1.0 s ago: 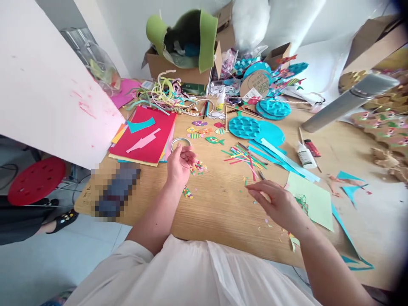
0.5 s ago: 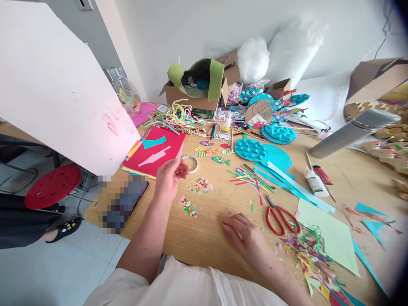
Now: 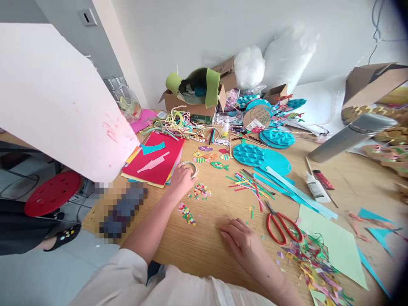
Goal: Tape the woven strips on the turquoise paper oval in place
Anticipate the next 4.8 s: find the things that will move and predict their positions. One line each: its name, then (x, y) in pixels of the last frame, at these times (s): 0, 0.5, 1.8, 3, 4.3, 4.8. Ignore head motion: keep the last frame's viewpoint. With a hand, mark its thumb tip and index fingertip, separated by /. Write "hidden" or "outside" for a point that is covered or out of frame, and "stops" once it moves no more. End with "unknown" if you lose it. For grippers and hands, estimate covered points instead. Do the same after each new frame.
dark wavy strip with green paper piece: hidden hidden hidden hidden (244, 124) (219, 133)
left hand: (196, 178)/(193, 177) (196, 172)/(194, 173) (197, 221)/(202, 218) (174, 126)/(173, 122) (186, 128)/(184, 122) (215, 146)/(211, 133)
right hand: (224, 232)/(220, 237) (223, 231)/(219, 237) (222, 232)/(217, 236) (245, 125)/(243, 129) (242, 120)/(242, 122) (219, 127)/(224, 126)

